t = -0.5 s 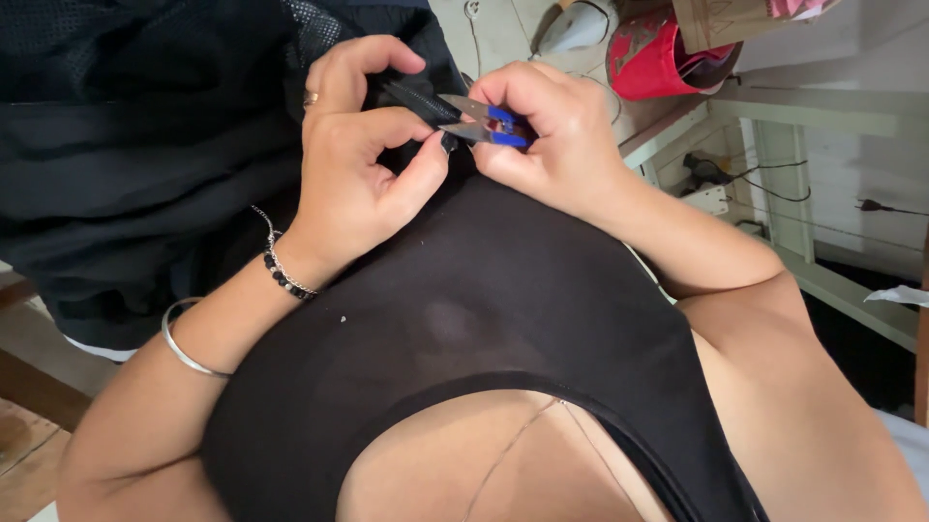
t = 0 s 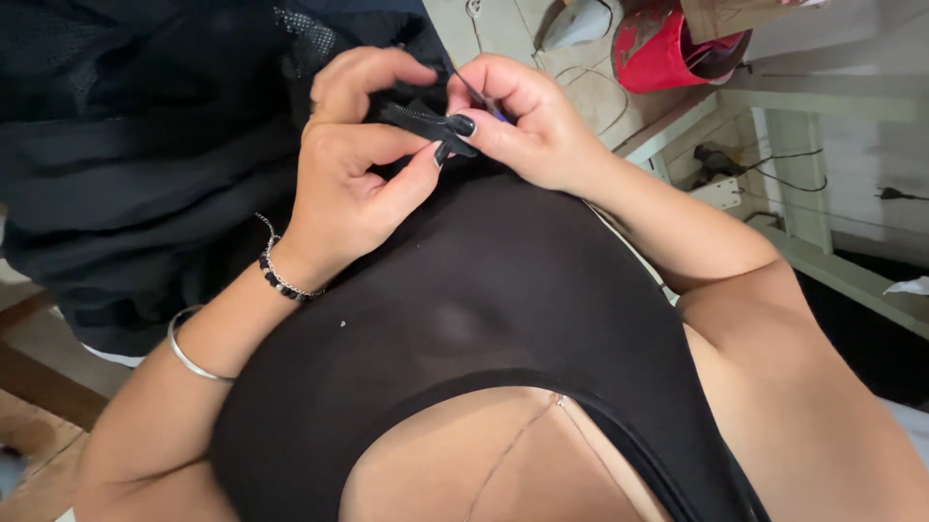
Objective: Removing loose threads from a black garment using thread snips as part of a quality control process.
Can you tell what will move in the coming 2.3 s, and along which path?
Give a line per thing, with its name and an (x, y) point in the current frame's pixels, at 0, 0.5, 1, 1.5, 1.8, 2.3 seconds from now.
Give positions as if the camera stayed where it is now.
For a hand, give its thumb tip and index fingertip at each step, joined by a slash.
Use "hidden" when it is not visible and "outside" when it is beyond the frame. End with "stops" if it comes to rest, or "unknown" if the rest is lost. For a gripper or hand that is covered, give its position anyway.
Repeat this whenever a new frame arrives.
blue-handled thread snips: (488, 104) (561, 138) hidden hidden hidden (557, 122)
black garment with mesh lining: (189, 138) (203, 131) (178, 151) (184, 152) (186, 153) (169, 147)
left hand: (447, 142)/(454, 152) (445, 138)/(444, 165) (441, 134)/(451, 159) (447, 141)/(445, 171) (455, 148)/(453, 173) (432, 141)/(431, 154)
right hand: (458, 117)/(458, 115) (542, 89)/(508, 125) (496, 147)/(494, 171) (490, 147)/(490, 176) (478, 144)/(488, 176) (507, 149)/(546, 139)

